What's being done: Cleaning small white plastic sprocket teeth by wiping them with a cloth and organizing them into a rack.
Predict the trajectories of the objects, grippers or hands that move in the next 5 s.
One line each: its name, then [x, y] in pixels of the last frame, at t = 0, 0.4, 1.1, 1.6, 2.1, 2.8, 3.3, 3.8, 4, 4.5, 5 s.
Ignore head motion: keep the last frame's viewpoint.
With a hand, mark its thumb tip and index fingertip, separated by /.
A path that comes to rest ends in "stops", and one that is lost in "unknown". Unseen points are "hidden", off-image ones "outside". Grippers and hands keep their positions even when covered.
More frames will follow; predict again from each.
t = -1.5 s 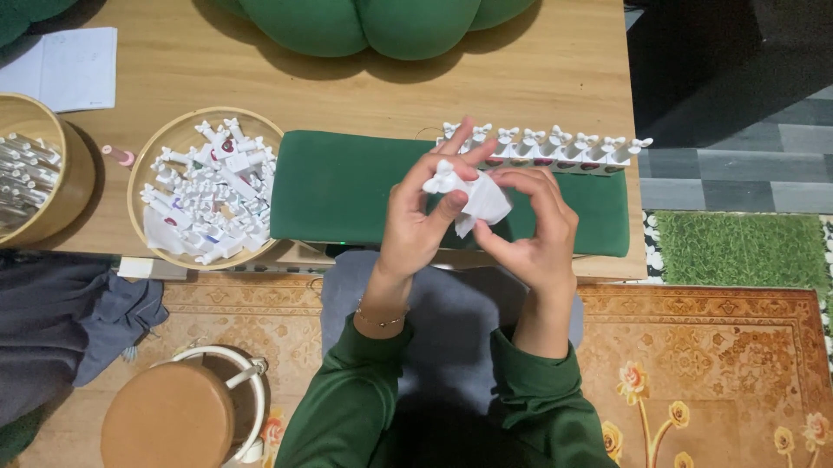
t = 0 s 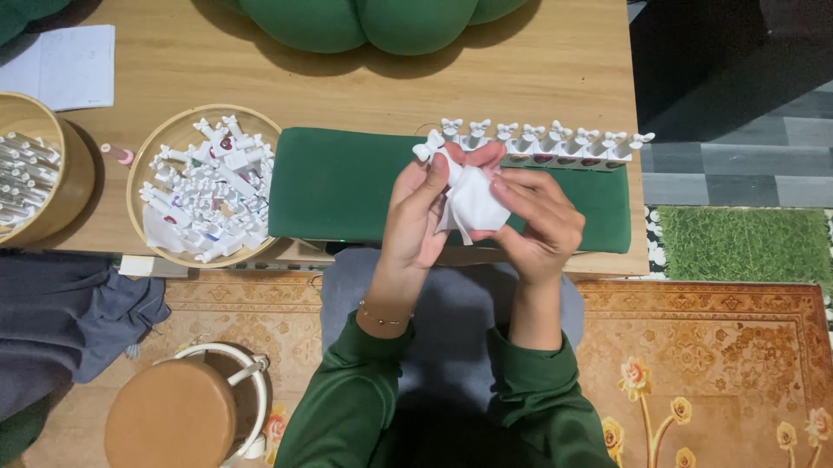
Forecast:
white nail polish bottle with bow cap: [454, 173] [453, 174] [452, 173] [440, 180] [425, 171] [426, 170] [436, 171] [439, 172] [436, 171] stops
white wiping cloth: [474, 203] [474, 206] [468, 205] [530, 179] [543, 169] [517, 191] [502, 194] [509, 226] [502, 235] [490, 248] [487, 248]
left hand: [445, 150]/[474, 151] [440, 150]/[466, 158] [443, 147]/[478, 150] [411, 139]/[447, 149] [394, 130]/[431, 139] [394, 131]/[428, 138] [400, 138]/[433, 145] [402, 145]/[431, 147] [400, 146]/[428, 145] [392, 152]/[416, 150] [392, 152]/[417, 150]
right hand: [467, 231]/[493, 186] [480, 216]/[494, 198] [474, 218]/[485, 195] [545, 179]/[571, 149] [580, 196]/[562, 145] [528, 172]/[561, 153] [511, 180]/[585, 148] [488, 214]/[491, 210] [479, 224]/[482, 228] [469, 226]/[476, 247] [470, 218]/[473, 245]

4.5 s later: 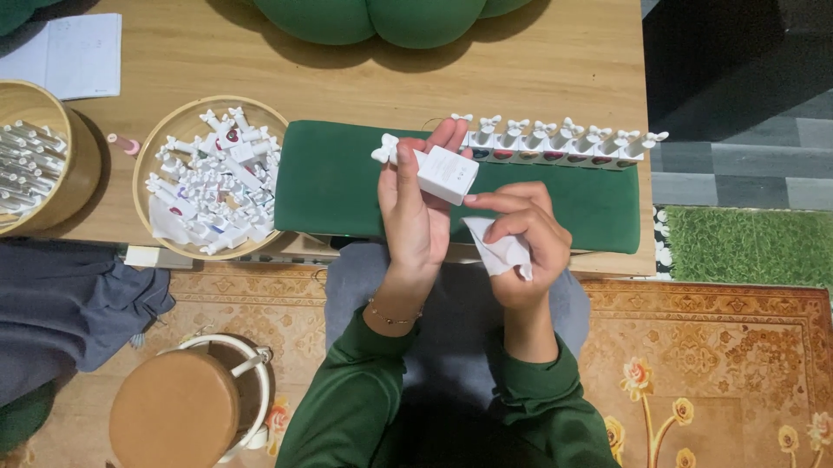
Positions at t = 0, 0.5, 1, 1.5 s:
white nail polish bottle with bow cap: [439, 169] [440, 168] [447, 172] [461, 176]
left hand: [402, 148]/[427, 147] [402, 147]/[428, 146] [408, 146]/[436, 148] [422, 151]/[450, 153]
right hand: [481, 225]/[486, 246] [482, 217]/[484, 245] [487, 221]/[490, 243] [505, 224]/[499, 244]

